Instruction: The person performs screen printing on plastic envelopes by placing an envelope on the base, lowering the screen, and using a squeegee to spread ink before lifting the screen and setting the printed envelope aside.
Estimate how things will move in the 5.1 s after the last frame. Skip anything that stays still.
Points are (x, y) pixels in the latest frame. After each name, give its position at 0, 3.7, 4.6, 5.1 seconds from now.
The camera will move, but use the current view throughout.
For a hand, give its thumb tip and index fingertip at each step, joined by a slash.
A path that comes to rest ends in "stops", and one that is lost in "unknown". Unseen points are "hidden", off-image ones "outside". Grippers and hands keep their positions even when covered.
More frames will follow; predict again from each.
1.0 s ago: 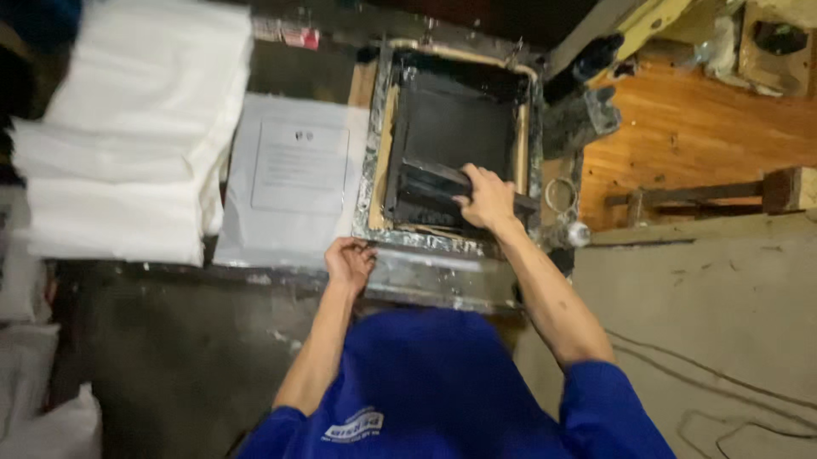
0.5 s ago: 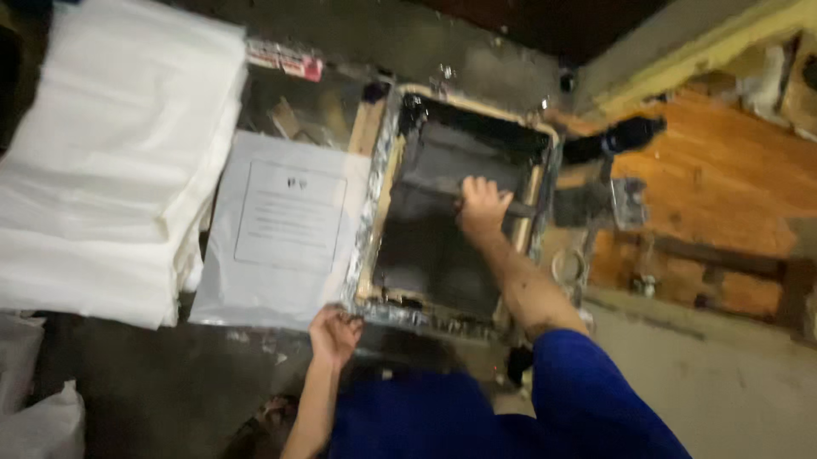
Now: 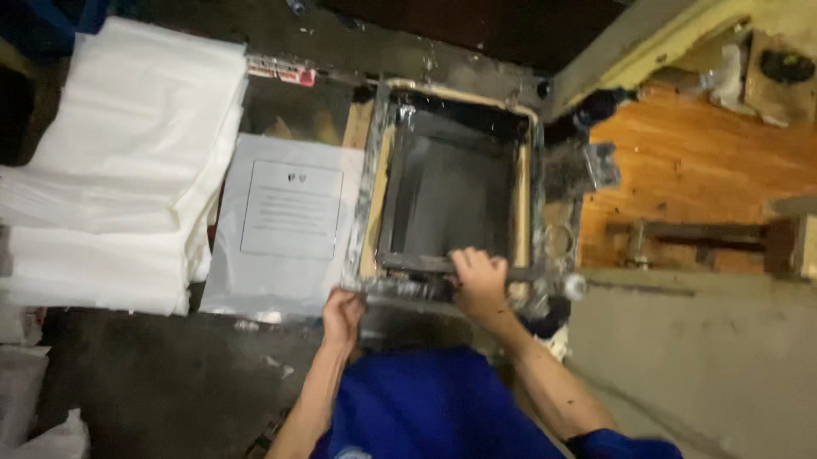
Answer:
ink-stained squeegee: (457, 268) (585, 30) (577, 14) (560, 47)
metal screen printing frame: (451, 194) (551, 72) (524, 66) (503, 98)
bundle of white plastic envelopes: hidden (77, 147) (140, 233) (137, 237)
left hand: (354, 292)/(344, 301) (34, 189)/outside (110, 288)/(116, 309) (132, 276)/(112, 315)
right hand: (457, 282)/(455, 260) (606, 45)/(583, 73) (582, 57)/(598, 44) (569, 93)/(595, 56)

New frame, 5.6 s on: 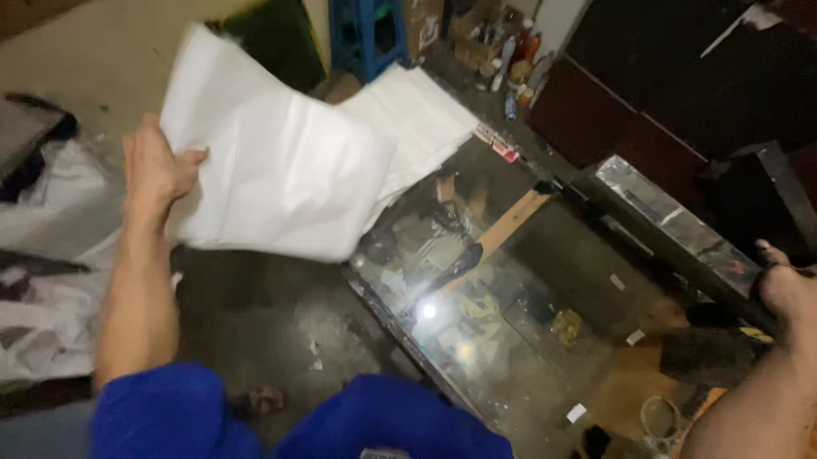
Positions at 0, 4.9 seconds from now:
metal screen printing frame: (696, 229) (682, 255)
bundle of white plastic envelopes: (274, 159) (556, 327)
left hand: (205, 154)/(163, 142) (425, 392)/(429, 362)
right hand: (763, 251)/(770, 228) (758, 297)/(805, 276)

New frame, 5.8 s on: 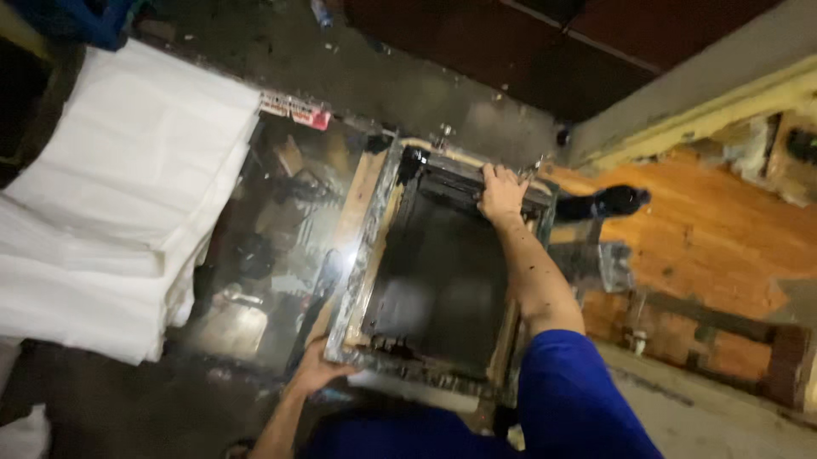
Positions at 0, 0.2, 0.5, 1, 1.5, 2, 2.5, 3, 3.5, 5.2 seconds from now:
ink-stained squeegee: (485, 187) (470, 243) (437, 339) (463, 240) (452, 338) (612, 275) (526, 335) (475, 371) (475, 198) (433, 352)
metal screen printing frame: (443, 270) (442, 262) (431, 271) (437, 261) (433, 268) (504, 275) (468, 291) (444, 301) (436, 267) (440, 278)
translucent plastic envelope: hidden hidden hidden hidden hidden (441, 382) (379, 325) outside outside hidden
left hand: (358, 371)/(353, 348) (355, 369)/(348, 343) (356, 373)/(338, 354) (354, 358)/(328, 335) (357, 364)/(335, 345) (370, 353)/(366, 333) (290, 310)/(286, 292) (328, 381)/(329, 354) (314, 328)/(324, 331) (319, 334)/(318, 353)
right hand: (477, 206)/(484, 175) (466, 262)/(473, 222) (433, 354)/(440, 322) (463, 254)/(464, 224) (457, 342)/(463, 319) (615, 312)/(656, 280) unknown

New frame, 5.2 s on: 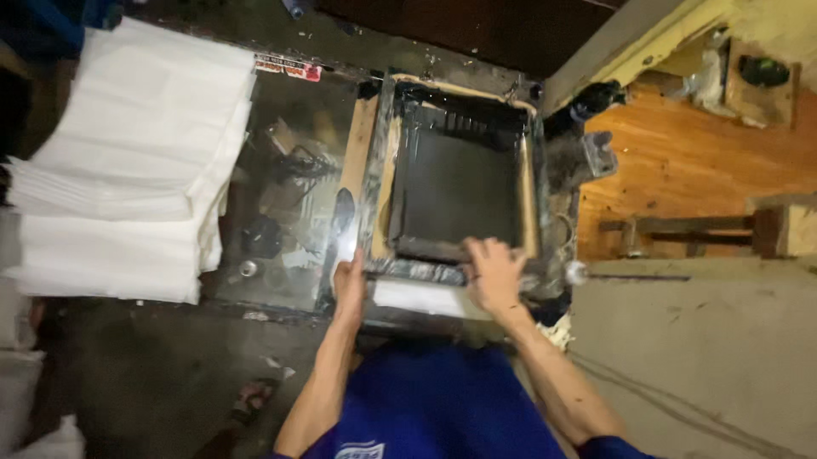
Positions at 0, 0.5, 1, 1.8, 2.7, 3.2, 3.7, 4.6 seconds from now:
ink-stained squeegee: (462, 254) (589, 28) (508, 158) (454, 245) (487, 243) hidden hidden hidden
metal screen printing frame: (457, 185) (509, 72) (536, 51) (452, 185) (455, 172) (480, 127) (514, 65) (448, 174)
translucent plastic envelope: (428, 300) (454, 221) (328, 211) hidden hidden hidden hidden hidden
translucent plastic envelope: hidden hidden (435, 288) (435, 288) (435, 288) (449, 208) (308, 215) (296, 218)
left hand: (357, 253)/(358, 274) (413, 266)/(405, 264) (241, 271)/(249, 245) (359, 286)/(362, 286) (377, 269)/(366, 259) (414, 253)/(406, 250) (274, 257)/(250, 240) (348, 265)/(350, 275)
right hand: (470, 268)/(469, 243) (598, 76)/(625, 10) (596, 15)/outside (458, 255)/(454, 233) (483, 257)/(486, 227) unknown

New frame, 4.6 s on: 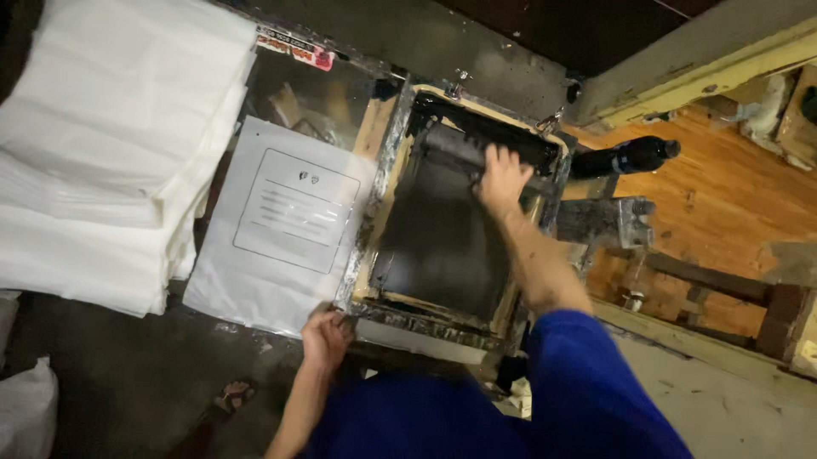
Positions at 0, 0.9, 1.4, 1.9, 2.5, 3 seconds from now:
ink-stained squeegee: hidden (587, 269) hidden hidden (475, 289) (477, 197)
metal screen printing frame: (457, 219) (503, 253) (555, 173) (604, 97) (464, 235) (454, 219)
translucent plastic envelope: (419, 343) (419, 343) (475, 267) (441, 269) (249, 429) (249, 429)
left hand: (331, 307)/(332, 317) (402, 305)/(395, 275) (394, 311)/(385, 300) (344, 285)/(344, 271) (361, 329)/(349, 316) (347, 319)/(339, 320)
right hand: (485, 172)/(489, 149) (590, 296)/(614, 273) unknown

